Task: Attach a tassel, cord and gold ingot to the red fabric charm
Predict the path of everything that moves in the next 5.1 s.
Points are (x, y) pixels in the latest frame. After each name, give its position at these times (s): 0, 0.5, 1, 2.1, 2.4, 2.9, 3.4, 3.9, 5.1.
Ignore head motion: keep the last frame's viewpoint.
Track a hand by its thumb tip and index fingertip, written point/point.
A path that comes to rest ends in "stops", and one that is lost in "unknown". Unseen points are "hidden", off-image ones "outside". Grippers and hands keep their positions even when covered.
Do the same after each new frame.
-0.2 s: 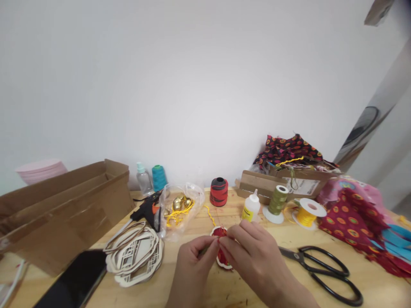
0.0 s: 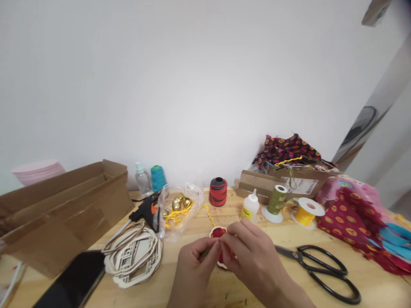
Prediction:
small olive tassel bound with red thread: (214, 244) (219, 240) (216, 237) (216, 236) (216, 234) (216, 236) (217, 236) (217, 235) (216, 241)
left hand: (224, 243)/(230, 248) (221, 238)/(225, 251) (216, 234)/(218, 248) (217, 235)/(219, 246) (215, 232)/(217, 243) (216, 234)/(217, 247) (218, 234)/(219, 246) (220, 233)/(222, 242) (217, 235)/(219, 247)
right hand: (227, 239)/(226, 250) (228, 237)/(225, 246) (227, 239)/(221, 244) (226, 239)/(217, 235) (224, 242)/(221, 238) (224, 238)/(220, 243) (225, 237)/(219, 243) (223, 234)/(220, 244) (227, 247)/(216, 251)

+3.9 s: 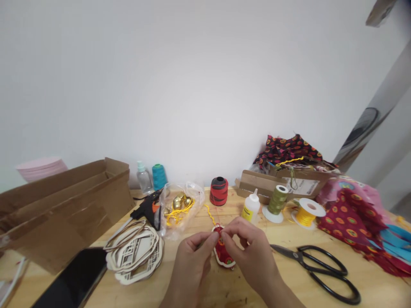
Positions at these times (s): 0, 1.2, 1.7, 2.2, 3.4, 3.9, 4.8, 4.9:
small olive tassel bound with red thread: (218, 234) (217, 239) (220, 237) (225, 241) (224, 240) (217, 243) (219, 239) (220, 240)
left hand: (221, 232)/(223, 241) (218, 234)/(220, 246) (220, 238)/(221, 252) (224, 242)/(227, 255) (223, 242)/(222, 255) (225, 240)/(226, 250) (219, 237)/(219, 249) (221, 239)/(220, 252)
right hand: (224, 233)/(221, 243) (228, 245)/(217, 249) (232, 224)/(227, 237) (230, 233)/(233, 241) (229, 233)/(233, 240) (225, 242)/(221, 232) (234, 242)/(229, 249) (233, 229)/(229, 237)

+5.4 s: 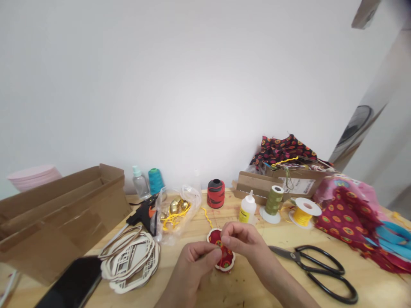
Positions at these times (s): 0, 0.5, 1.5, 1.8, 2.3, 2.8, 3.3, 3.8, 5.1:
small olive tassel bound with red thread: (220, 246) (219, 246) (217, 246) (217, 246) (213, 244) (212, 241) (215, 242) (216, 243) (216, 246)
left hand: (220, 248)/(221, 262) (219, 245)/(221, 263) (216, 247)/(213, 264) (216, 245)/(215, 258) (214, 243)/(209, 262) (211, 240)/(214, 253) (216, 245)/(219, 251) (216, 243)/(217, 247) (217, 250)/(222, 252)
right hand: (222, 238)/(227, 245) (226, 237)/(230, 246) (229, 244)/(232, 250) (232, 243)/(233, 250) (227, 240)/(226, 249) (230, 226)/(225, 245) (221, 235)/(222, 248) (219, 237)/(221, 247) (224, 229)/(224, 246)

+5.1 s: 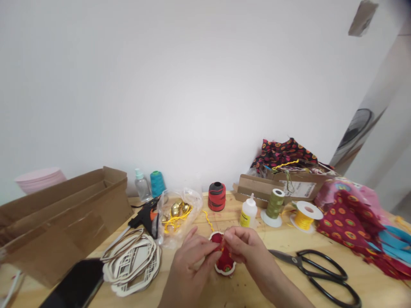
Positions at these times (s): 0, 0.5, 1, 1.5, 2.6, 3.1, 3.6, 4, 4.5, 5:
small olive tassel bound with red thread: (217, 249) (210, 255) (211, 253) (215, 249) (208, 254) (208, 255) (208, 256) (210, 254) (212, 253) (218, 249)
right hand: (226, 232)/(225, 250) (221, 241)/(224, 251) (222, 240)/(226, 253) (227, 243)/(227, 254) (228, 237)/(230, 239) (226, 251)/(220, 251) (228, 249)/(223, 248) (230, 243)/(226, 245) (228, 245)/(224, 246) (226, 245)/(228, 239)

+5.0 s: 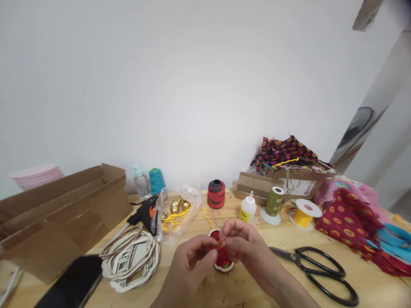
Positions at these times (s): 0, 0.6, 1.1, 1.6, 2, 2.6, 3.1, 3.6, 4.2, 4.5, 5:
left hand: (216, 251)/(220, 249) (217, 251)/(220, 252) (216, 251)/(221, 250) (215, 250)/(217, 253) (212, 247)/(216, 243) (216, 242)/(223, 247) (215, 242)/(217, 252) (215, 246)/(213, 255) (213, 246)/(215, 257) (215, 250)/(217, 253) (213, 256)/(220, 256)
right hand: (225, 242)/(227, 236) (228, 247)/(228, 240) (219, 243)/(220, 244) (221, 238)/(225, 252) (218, 239)/(220, 247) (223, 238)/(223, 247) (219, 237)/(225, 250) (218, 241)/(223, 254) (218, 240)/(225, 254) (217, 238)/(224, 251) (219, 240)/(225, 250)

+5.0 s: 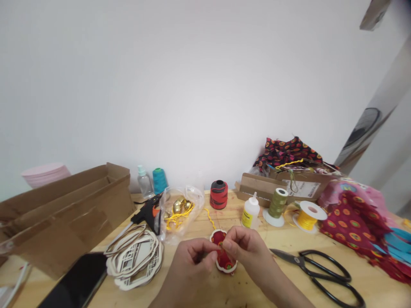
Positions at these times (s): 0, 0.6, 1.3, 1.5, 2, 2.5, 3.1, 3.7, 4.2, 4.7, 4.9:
small olive tassel bound with red thread: (218, 248) (219, 250) (216, 256) (217, 265) (216, 264) (215, 266) (217, 255) (215, 256) (214, 249) stops
left hand: (217, 257)/(223, 257) (218, 258)/(228, 257) (219, 260)/(227, 264) (228, 267)/(234, 275) (225, 265)/(227, 276) (224, 267)/(223, 279) (226, 266)/(228, 258) (222, 257)/(225, 266) (217, 252)/(220, 266) (216, 249)/(223, 250) (216, 248)/(222, 251)
right hand: (223, 241)/(228, 251) (226, 239)/(230, 250) (224, 244)/(232, 263) (224, 252)/(237, 268) (229, 243)/(241, 260) (222, 249)/(236, 267) (224, 239)/(239, 259) (228, 239)/(241, 257) (218, 248)/(222, 251) (219, 240)/(221, 248) (219, 241)/(221, 249)

